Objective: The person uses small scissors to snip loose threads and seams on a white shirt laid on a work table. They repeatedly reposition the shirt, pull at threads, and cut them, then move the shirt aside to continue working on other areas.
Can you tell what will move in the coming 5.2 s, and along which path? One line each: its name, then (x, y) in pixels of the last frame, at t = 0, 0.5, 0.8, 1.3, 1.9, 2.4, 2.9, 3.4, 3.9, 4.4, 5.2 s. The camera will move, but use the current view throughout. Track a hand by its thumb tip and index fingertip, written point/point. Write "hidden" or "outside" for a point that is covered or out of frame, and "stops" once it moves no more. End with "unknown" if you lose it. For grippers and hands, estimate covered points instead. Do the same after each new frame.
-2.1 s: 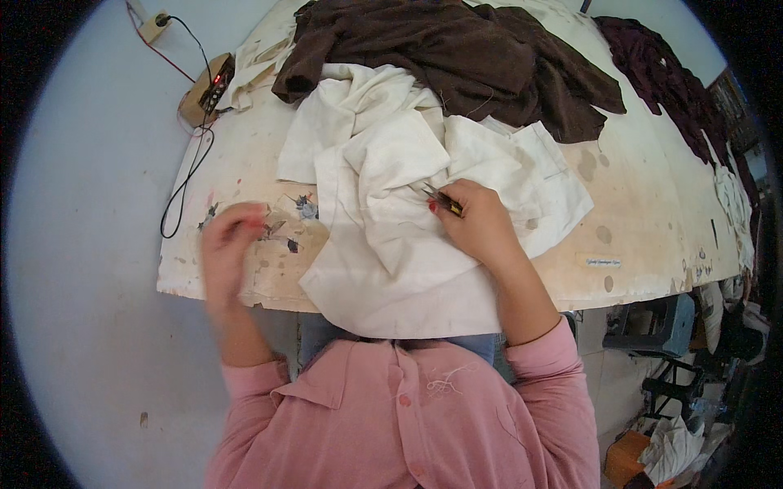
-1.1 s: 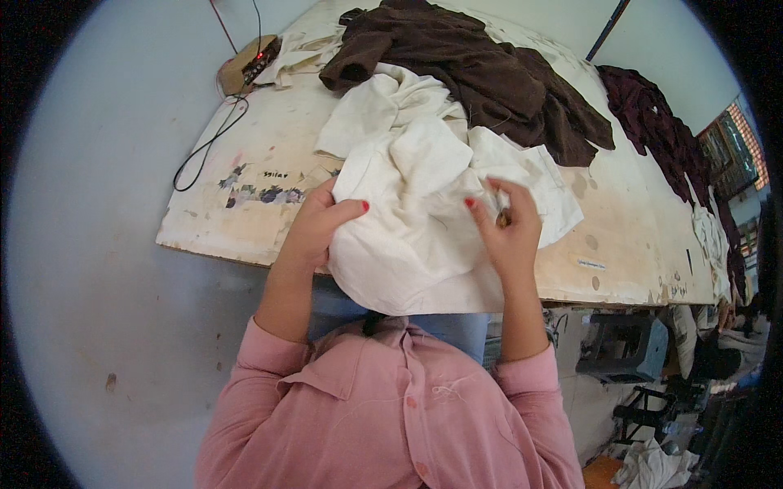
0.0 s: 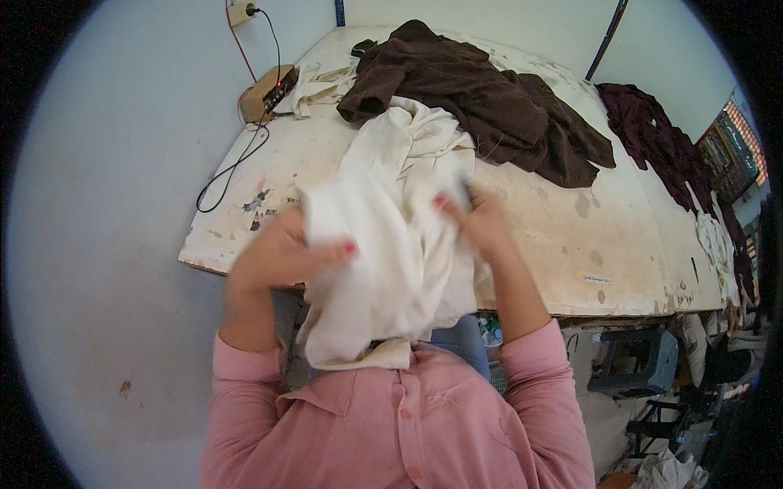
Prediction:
white button-up shirt: (389, 263) (448, 249) (455, 236) (448, 233) (450, 228) (468, 218) (473, 221) (461, 217) (453, 212) (463, 217) (465, 217)
small black and yellow thread snips: (467, 193) (583, 232) (531, 253) (507, 207) (485, 228) (520, 227) (535, 209) (495, 221) (472, 220) (487, 247) (491, 229)
left hand: (344, 257)/(347, 234) (345, 302)/(346, 240) (467, 323)/(488, 280) (428, 216)/(423, 202) (422, 220)/(433, 198) (470, 217)/(468, 210) (458, 214)/(458, 203) (460, 234)/(456, 215) (452, 241)/(451, 222) (459, 232)/(447, 220) (464, 239)/(456, 224)
right hand: (432, 203)/(453, 184) (567, 230)/(573, 229) (515, 251)/(524, 249) (471, 206)/(468, 206) (463, 233)/(459, 220) (494, 218)/(499, 210) (509, 206)/(507, 199) (486, 233)/(492, 199) (492, 220)/(482, 205) (489, 253)/(476, 219) (491, 238)/(484, 216)

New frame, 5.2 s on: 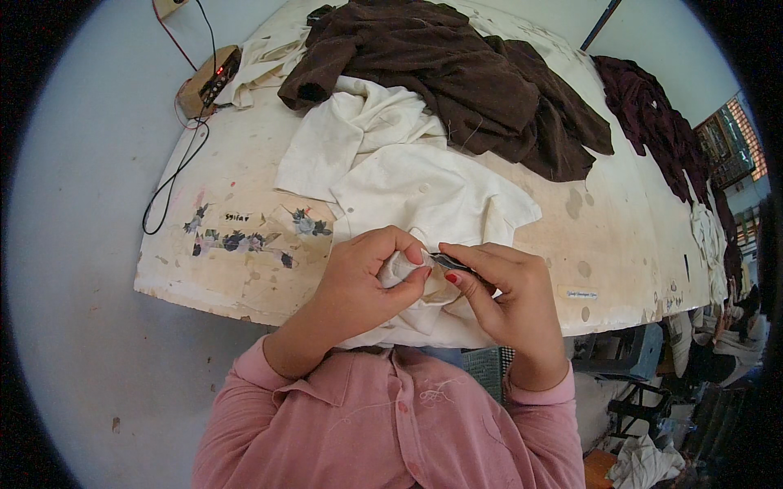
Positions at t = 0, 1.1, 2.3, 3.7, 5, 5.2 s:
white button-up shirt: (431, 226) (433, 226) (423, 228) (420, 238) (420, 245) (416, 246)
small black and yellow thread snips: (455, 265) (481, 275) (448, 254) (451, 246) (454, 257) (452, 256)
left hand: (422, 271)/(411, 255) (402, 263)/(410, 264) (403, 266)/(411, 258) (382, 262)/(384, 254) (382, 251)/(412, 217) (388, 258)/(418, 220)
right hand: (455, 276)/(447, 248) (438, 283)/(451, 258) (437, 262)/(434, 233) (441, 264)/(437, 220) (397, 274)/(443, 225) (417, 249)/(435, 224)

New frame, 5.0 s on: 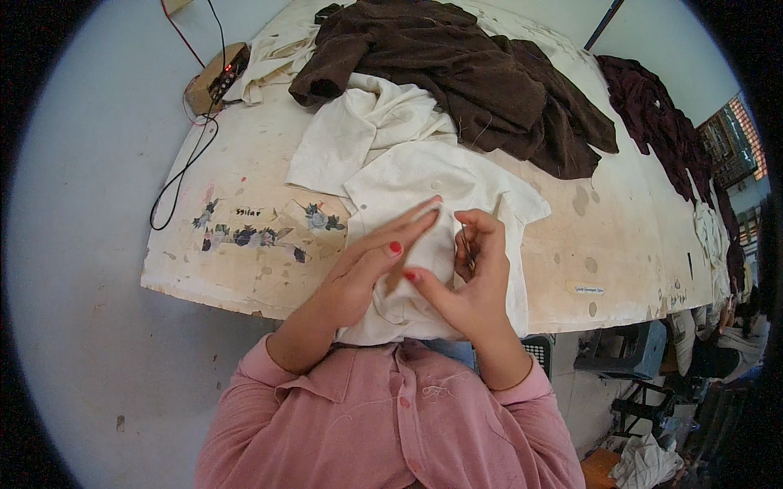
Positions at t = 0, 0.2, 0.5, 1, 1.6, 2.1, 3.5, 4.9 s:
white button-up shirt: (434, 238) (430, 240) (440, 239) (436, 243) (440, 241) (433, 237) (412, 236) (380, 265)
small black and yellow thread snips: (467, 251) (465, 250) (495, 230) (486, 234) (500, 237) (489, 246) (367, 308) (458, 214)
left hand: (397, 244)/(426, 211) (404, 252)/(433, 214) (411, 259)/(420, 215) (404, 236)/(411, 205) (421, 245)/(430, 232) (413, 243)/(414, 219) (306, 144)/(327, 127) (335, 214)/(333, 172)
right hand: (412, 268)/(457, 219) (430, 244)/(447, 219) (478, 232)/(472, 206) (463, 235)/(460, 228) (472, 229)/(460, 232) (454, 251)/(456, 239) (346, 313)/(364, 285) (439, 222)/(446, 189)

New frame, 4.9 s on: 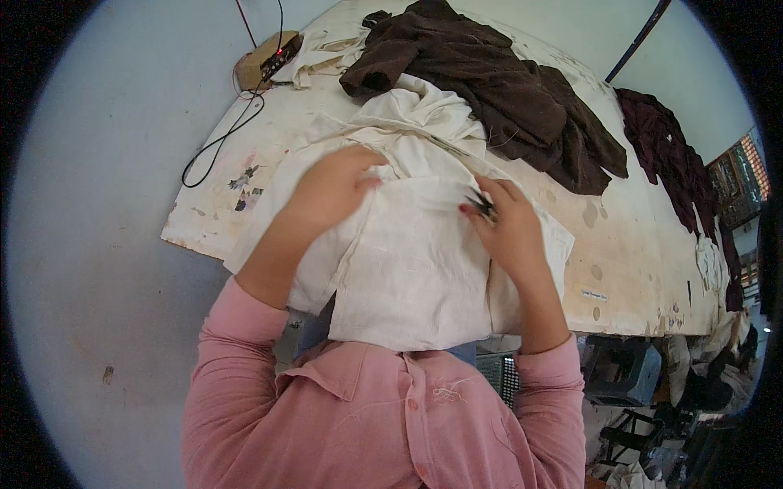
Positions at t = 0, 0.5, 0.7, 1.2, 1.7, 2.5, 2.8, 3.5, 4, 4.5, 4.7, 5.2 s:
white button-up shirt: (410, 244) (417, 230) (393, 226) (416, 218) (436, 223) (442, 218) (433, 225) (428, 240) (435, 227) stops
small black and yellow thread snips: (485, 207) (564, 197) (505, 169) (453, 154) (527, 136) (534, 132) (525, 138) (505, 169) (484, 243) (458, 253) (456, 247) (446, 230)
left hand: (374, 192)/(377, 156) (332, 178)/(317, 147) (280, 173)/(272, 152) (410, 278)/(426, 243) (372, 301)/(384, 271) (405, 182)/(416, 188) (403, 179)/(412, 182) (376, 217)/(366, 197) (396, 197)/(404, 189) (403, 201)/(408, 186) (399, 196)/(403, 183) (396, 193)/(404, 182)
right hand: (468, 212)/(476, 183) (532, 188)/(534, 189) (482, 170)/(497, 155) (419, 154)/(423, 152) (500, 126)/(493, 121) (516, 131)/(504, 127) (502, 130)/(501, 130) (473, 174)/(474, 159) (441, 239)/(442, 222) (436, 248)/(438, 226) (429, 252)/(438, 236) (446, 247)/(448, 211)

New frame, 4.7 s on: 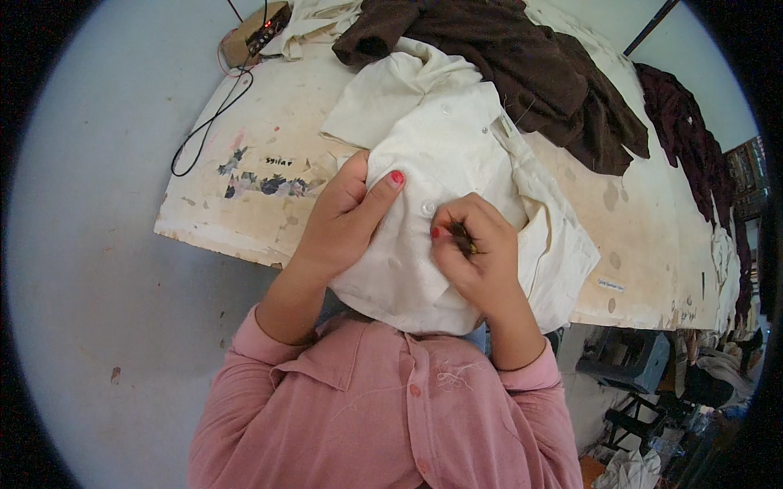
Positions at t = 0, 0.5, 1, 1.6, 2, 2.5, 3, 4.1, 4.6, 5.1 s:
white button-up shirt: (434, 208) (435, 209) (435, 206) (434, 207) (435, 214) (449, 217) (454, 213) (445, 214) (415, 205) (420, 212)
small black and yellow thread snips: (462, 237) (451, 218) (447, 216) (448, 211) (470, 248) (519, 225) (457, 253) (532, 222) (539, 226) (535, 227)
left hand: (396, 179)/(403, 162) (393, 176)/(403, 161) (394, 169)/(405, 160) (394, 174)/(404, 154) (387, 157)/(401, 144) (427, 227)/(380, 141) (431, 219)/(385, 143) (371, 174)/(368, 150) (243, 111)/(247, 106) (368, 230)/(375, 220)
right hand: (432, 241)/(442, 224) (451, 237)/(453, 197) (451, 230)/(446, 200) (451, 225)/(447, 198) (443, 247)/(480, 175) (479, 225)/(517, 177) (467, 268)/(465, 235) (508, 229)/(539, 200) (520, 232)/(537, 207) (519, 233)/(535, 208)

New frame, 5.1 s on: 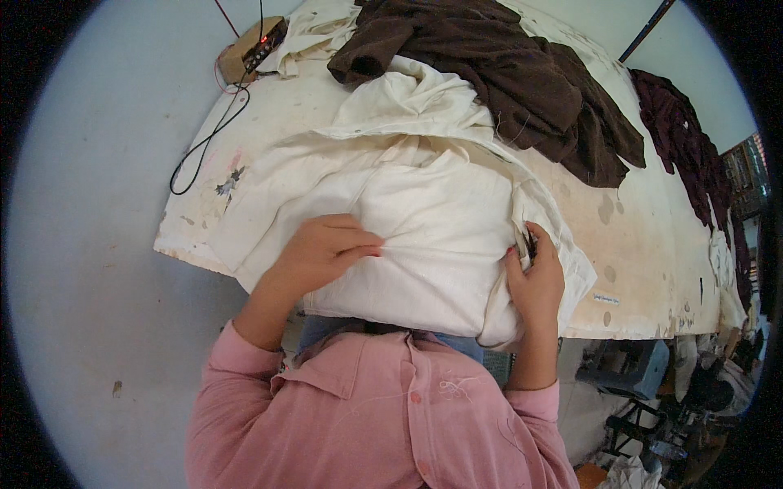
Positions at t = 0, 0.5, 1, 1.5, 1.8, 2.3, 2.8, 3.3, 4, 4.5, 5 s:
white button-up shirt: (416, 232) (428, 230) (446, 219) (439, 219) (423, 227) (421, 232) (420, 232) (426, 235) (425, 242) stops
small black and yellow thread snips: (530, 244) (563, 199) (604, 187) (621, 168) (538, 185) (560, 251) (483, 187) (593, 202) (483, 198) (514, 211) (517, 243)
left hand: (364, 251)/(371, 241) (370, 137)/(364, 101) (372, 93)/(386, 101) (391, 105)/(406, 102) (410, 118)/(434, 117) (412, 144)/(423, 121) (430, 171)/(432, 135) (411, 156)/(420, 118) (416, 170)/(424, 126) (425, 173)/(437, 131) (435, 171)/(440, 131)
right hand: (514, 251)/(530, 225) (533, 202)/(552, 181) (582, 180)/(571, 186) (584, 169)/(585, 161) (496, 171)/(501, 143) (506, 270)/(501, 254) (457, 180)/(455, 154) (552, 198)/(550, 184) (476, 214)/(481, 168) (487, 208)/(491, 178) (480, 256)/(485, 216)

